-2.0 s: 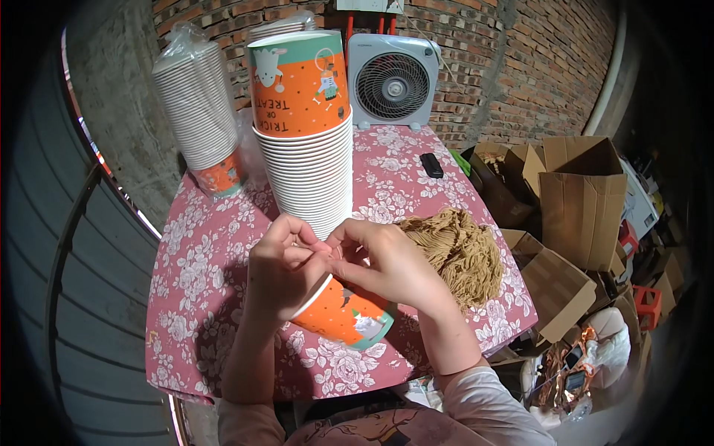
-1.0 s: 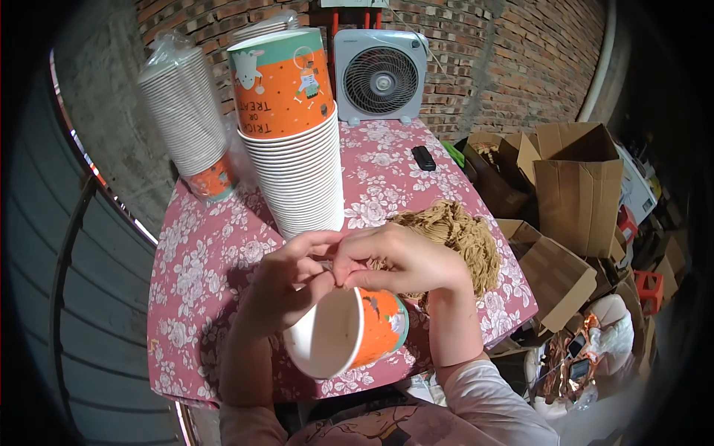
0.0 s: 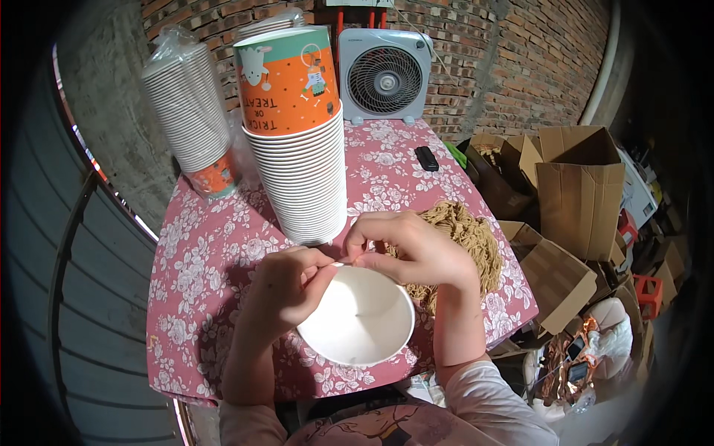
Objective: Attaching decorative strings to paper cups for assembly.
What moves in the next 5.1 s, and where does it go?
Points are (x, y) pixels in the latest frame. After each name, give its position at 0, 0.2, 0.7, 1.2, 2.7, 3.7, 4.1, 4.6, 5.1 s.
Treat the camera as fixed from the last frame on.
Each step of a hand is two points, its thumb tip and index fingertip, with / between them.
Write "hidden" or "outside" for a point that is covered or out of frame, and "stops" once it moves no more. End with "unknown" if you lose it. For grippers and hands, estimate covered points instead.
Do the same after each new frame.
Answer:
orange Halloween paper cup: (356, 313) (365, 304) (354, 296) (354, 285) (337, 281) (338, 270) (331, 283) (329, 312) (326, 309)
tan twine string: (338, 264) (330, 262) (313, 249) (306, 238) (299, 239) (294, 230) (298, 265) (287, 312) (289, 302)
left hand: (329, 269)/(327, 265) (325, 272)/(319, 271) (314, 255)/(306, 251) (302, 242)/(299, 238) (301, 239)/(292, 237) (285, 228)/(288, 227) (292, 235)/(284, 216) (294, 261)/(289, 258) (300, 242)/(297, 238)
right hand: (360, 263)/(360, 255) (344, 256)/(341, 250) (327, 241)/(332, 232) (319, 240)/(326, 236) (310, 240)/(308, 234) (317, 231)/(316, 222) (315, 241)/(314, 234) (310, 235)/(312, 228) (314, 251)/(314, 246)

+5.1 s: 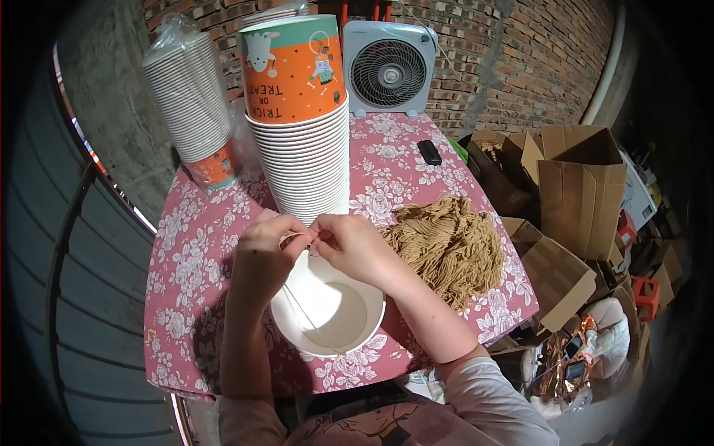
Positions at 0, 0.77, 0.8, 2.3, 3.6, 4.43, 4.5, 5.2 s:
tan twine string: (290, 295) (287, 290) (286, 290) (286, 292) (286, 290) (287, 286) (287, 287) (294, 280)
left hand: (302, 235)/(299, 230) (297, 230)/(292, 227) (296, 230)/(291, 226) (300, 244)/(297, 237) (299, 251)/(302, 244) (300, 241)/(297, 242) (299, 241)/(296, 242) (306, 228)/(305, 230)
right hand: (316, 244)/(316, 238) (307, 244)/(316, 243) (307, 243)/(316, 242) (306, 244)/(309, 225) (311, 246)/(313, 234) (304, 256)/(316, 245) (304, 255)/(316, 247) (313, 245)/(320, 237)

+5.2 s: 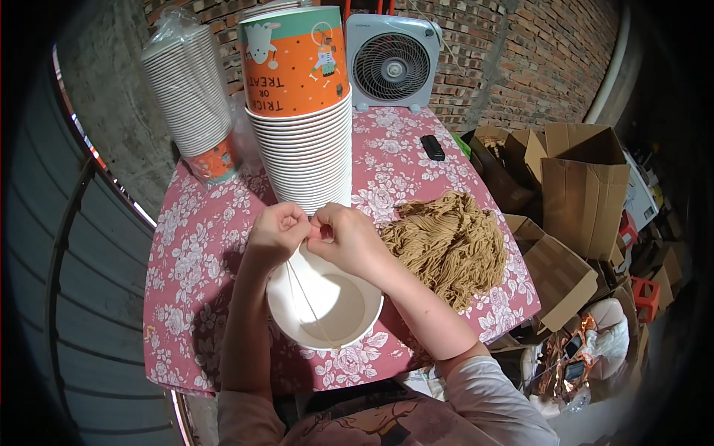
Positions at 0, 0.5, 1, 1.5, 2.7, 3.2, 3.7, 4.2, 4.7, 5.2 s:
left hand: (306, 223)/(306, 226) (312, 228)/(312, 227) (305, 237)/(310, 233) (312, 233)/(309, 226) (310, 227)/(310, 222) (309, 228)/(303, 225) (298, 240)/(298, 233) (303, 233)/(301, 230) (296, 229)/(296, 231) (290, 226)/(290, 229)

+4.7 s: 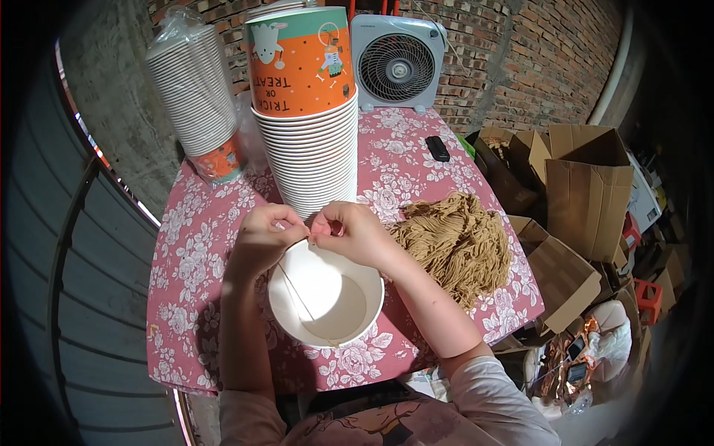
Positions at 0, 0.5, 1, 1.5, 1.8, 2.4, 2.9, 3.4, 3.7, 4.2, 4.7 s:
orange Halloween paper cup: (326, 293) (326, 293) (325, 294) (323, 300) (320, 305) (286, 233) (215, 209) (217, 212) (204, 251) (217, 218) (227, 217)
tan twine string: (287, 279) (287, 279) (287, 278) (312, 287) (270, 284) (316, 288) hidden hidden hidden hidden hidden
left hand: (301, 229)/(301, 231) (295, 226)/(295, 229) (303, 216)/(295, 212) (298, 229)/(303, 219) (258, 227)/(246, 227) (244, 191)/(221, 166) (215, 205)/(182, 188) (223, 206)/(186, 186) (206, 248)/(175, 212) (224, 220)/(194, 198) (235, 225)/(209, 190)
right hand: (316, 241)/(321, 237) (318, 245)/(323, 238) (311, 236)/(317, 226) (305, 247)/(312, 239) (314, 256)/(315, 245) (322, 229)/(299, 207) (317, 221)/(324, 152) (344, 194)/(349, 177) (352, 186)/(356, 175) (357, 184)/(360, 171) (296, 93)/(394, 37)

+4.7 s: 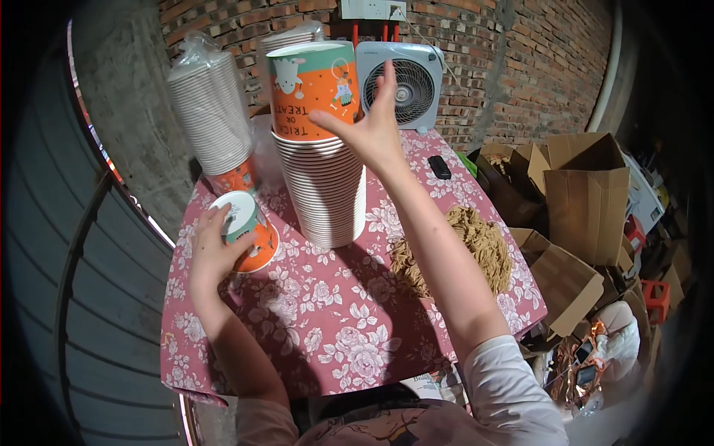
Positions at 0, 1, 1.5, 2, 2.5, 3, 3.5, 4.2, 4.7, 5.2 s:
orange Halloween paper cup: (316, 91) (311, 51) (312, 84) (263, 12) (333, 251) (321, 282) (310, 280) (285, 268) (339, 271) (330, 288)
tan twine string: hidden hidden hidden hidden hidden (396, 232) (335, 171) (353, 238) (328, 250) (345, 232)
left hand: (252, 239)/(227, 207) (245, 271)/(221, 229) (263, 275)/(241, 232) (250, 268)/(215, 206) (309, 281)/(313, 247) (294, 274)/(307, 250) (268, 271)/(281, 249) (272, 247)/(271, 238) (308, 219)/(321, 210) (337, 239)/(336, 227)
right hand: (310, 119)/(393, 66) (292, 48)/(374, 7) (272, 69)/(319, 28) outside (401, 208)/(383, 226) (405, 233)/(406, 232) (353, 182)/(349, 171) (366, 233)/(358, 229) (346, 256)/(340, 245) (353, 237)/(350, 228)

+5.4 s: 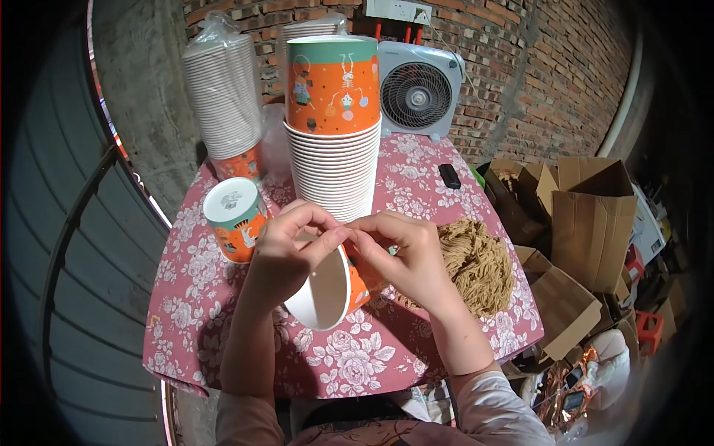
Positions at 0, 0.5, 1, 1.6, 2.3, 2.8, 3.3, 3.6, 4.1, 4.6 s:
orange Halloween paper cup: (332, 281) (334, 285) (336, 286) (336, 287) (340, 267) (339, 265) (322, 256) (350, 244) (379, 267) (363, 239)
tan twine string: (347, 231) (344, 239) (346, 236) (349, 236) (353, 248) (386, 264) (402, 255) (398, 265) (378, 226) (375, 227)
left hand: (341, 233)/(337, 233) (336, 234)/(336, 241) (338, 234)/(335, 250) (338, 232)/(340, 236) (321, 226)/(322, 208) (362, 307)/(349, 256) (352, 281)/(356, 264) (322, 270)/(340, 237) (369, 259)/(368, 214) (370, 266)/(371, 218)
right hand: (359, 236)/(354, 228) (355, 245)/(351, 236) (354, 242)/(353, 235) (358, 238)/(357, 236) (367, 253)/(364, 244) (368, 226)/(364, 225) (398, 211)/(398, 210) (390, 230)/(391, 227) (392, 232)/(395, 226) (389, 242)/(394, 229)

